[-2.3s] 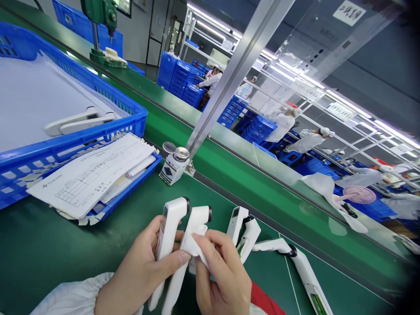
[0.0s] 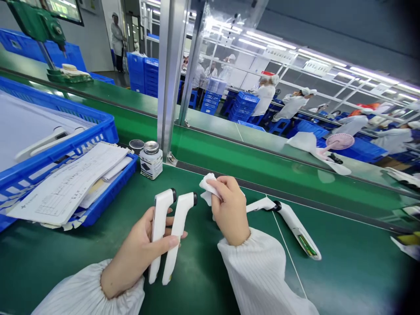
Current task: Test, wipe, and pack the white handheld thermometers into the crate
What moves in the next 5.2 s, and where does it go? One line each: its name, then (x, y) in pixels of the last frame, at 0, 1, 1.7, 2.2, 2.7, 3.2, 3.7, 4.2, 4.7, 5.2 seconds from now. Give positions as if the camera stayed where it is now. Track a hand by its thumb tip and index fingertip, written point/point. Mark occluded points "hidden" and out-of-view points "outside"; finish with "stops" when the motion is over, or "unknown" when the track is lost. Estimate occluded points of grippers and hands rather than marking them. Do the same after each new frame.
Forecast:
white handheld thermometer: (159, 232) (196, 227) (197, 224) (196, 221) (192, 218) (195, 223) stops
white handheld thermometer: (177, 234) (214, 232) (211, 235) (207, 235) (207, 224) (211, 229) (207, 235) (204, 238) (204, 237) (209, 228)
white cleaning cloth: (209, 187) (205, 207) stops
red rectangular pad: hidden (269, 267) (233, 217) (226, 217) (244, 222) (238, 220) (224, 216) (220, 218) (220, 209) (269, 241)
left hand: (181, 230)/(173, 208) (219, 226)/(214, 207) (217, 227)/(211, 207) (214, 223)/(207, 208) (212, 218)/(201, 199) (216, 222)/(206, 203) (213, 225)/(204, 207) (212, 225)/(204, 210) (211, 224)/(202, 207) (215, 222)/(205, 205)
right hand: (217, 191)/(204, 183) (272, 277)/(269, 246) (225, 225)/(221, 212) (224, 219)/(217, 211) (243, 229)/(238, 215) (232, 225)/(227, 214) (222, 216)/(215, 209) (219, 216)/(212, 214) (220, 212)/(213, 211) (255, 239)/(260, 229)

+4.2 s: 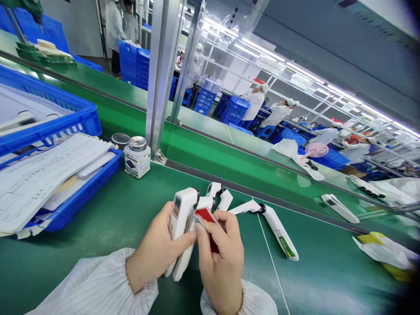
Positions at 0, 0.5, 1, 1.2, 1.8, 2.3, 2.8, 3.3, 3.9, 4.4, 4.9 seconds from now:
white handheld thermometer: (179, 223) (178, 224) (178, 226) (181, 232) (182, 227) (179, 225) (177, 223) (181, 224) stops
white handheld thermometer: (189, 242) (189, 241) (195, 232) (200, 238) (206, 230) (214, 231) (207, 236) (203, 236) (203, 234) (218, 238) (213, 236)
red rectangular pad: (207, 220) (208, 211) (253, 242) (252, 250) stops
left hand: (198, 228)/(191, 212) (197, 227)/(188, 208) (201, 225)/(192, 206) (205, 231)/(198, 211) (205, 235)/(200, 208) (200, 219)/(196, 206) (163, 188)/(189, 210) (168, 190)/(193, 211) (176, 195)/(193, 222) (180, 198)/(203, 208) (180, 199)/(202, 207)
right hand: (206, 218)/(199, 216) (207, 215)/(201, 213) (239, 241)/(245, 231) (240, 239)/(252, 214) (225, 219)/(200, 204) (227, 218)/(213, 204) (219, 216)/(200, 207) (211, 216)/(196, 210) (210, 214)/(197, 207) (230, 215)/(208, 220) (233, 214)/(208, 219)

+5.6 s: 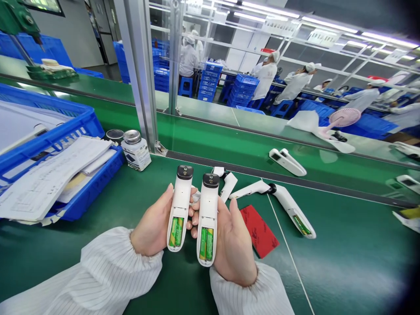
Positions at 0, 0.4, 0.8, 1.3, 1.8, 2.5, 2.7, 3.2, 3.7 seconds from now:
white handheld thermometer: (180, 208) (181, 208) (180, 205) (177, 212) (182, 212) (209, 246) (199, 268) (197, 301) (188, 235)
white handheld thermometer: (208, 220) (208, 218) (203, 218) (206, 214) (212, 216) (261, 273) outside outside (259, 304)
left hand: (176, 183)/(199, 192) (176, 185)/(201, 192) (178, 187)/(195, 191) (178, 187)/(193, 187) (188, 191)/(197, 198) (204, 224)/(214, 224) (208, 251)/(199, 230) (237, 300)/(218, 272) (179, 237)/(181, 212)
right hand: (232, 196)/(200, 197) (231, 195)/(198, 195) (224, 195)/(196, 191) (201, 216)/(228, 180) (219, 201)/(221, 184) (272, 251)/(254, 238) (310, 293)/(278, 257) outside outside/(288, 291)

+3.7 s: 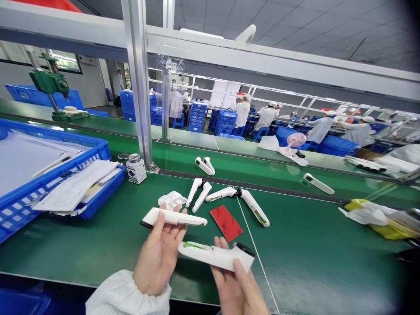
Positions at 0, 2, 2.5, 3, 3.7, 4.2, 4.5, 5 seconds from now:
white handheld thermometer: (172, 218) hidden outside hidden hidden hidden hidden hidden
white handheld thermometer: (217, 255) hidden outside hidden hidden hidden hidden hidden
white handheld thermometer: (203, 166) hidden hidden hidden (197, 190) (183, 186) (187, 191) (193, 186)
white handheld thermometer: (209, 164) hidden hidden (234, 232) (226, 196) (209, 190) (206, 193) (208, 185)

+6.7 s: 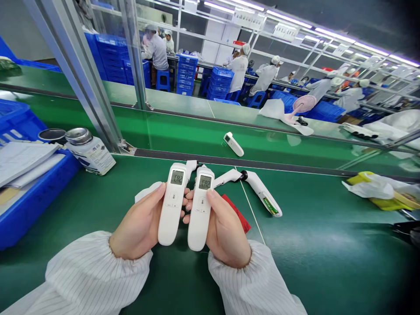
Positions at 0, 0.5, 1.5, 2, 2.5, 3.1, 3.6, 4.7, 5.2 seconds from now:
white handheld thermometer: (173, 204) (171, 202) (172, 203) (160, 195) (151, 190) (149, 190) (170, 207) (175, 204) (169, 207)
white handheld thermometer: (200, 209) (201, 208) (200, 208) (180, 192) (166, 181) (164, 181) (187, 203) (211, 205) (198, 219)
white handheld thermometer: (234, 144) (234, 144) (234, 144) (234, 144) (234, 144) (190, 131) (296, 204) (289, 209) (289, 209)
right hand: (209, 186)/(192, 191) (204, 205)/(194, 192) (217, 180)/(195, 190) unknown

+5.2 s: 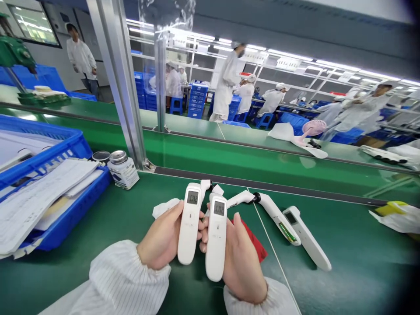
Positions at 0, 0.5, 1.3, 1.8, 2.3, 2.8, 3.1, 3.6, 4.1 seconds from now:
white handheld thermometer: (190, 223) (190, 224) (189, 222) (189, 221) (187, 221) (187, 224) (187, 224) (191, 225) (151, 233)
white handheld thermometer: (217, 237) (215, 233) (214, 230) (217, 230) (213, 229) (210, 232) (211, 232) (212, 229) (168, 228)
left hand: (186, 198)/(205, 215) (191, 201)/(208, 215) (189, 199)/(206, 211) (186, 199)/(204, 209) (184, 197)/(195, 203) (186, 200)/(194, 209) (184, 200)/(196, 210) (205, 224)/(203, 218) (163, 228)/(159, 207)
right hand: (235, 210)/(206, 220) (237, 208)/(207, 210) (231, 209)/(208, 210) (234, 210)/(211, 209) (219, 217)/(214, 200) (214, 217)/(204, 206) (215, 217)/(203, 208) (217, 215)/(204, 211) (168, 218)/(162, 205)

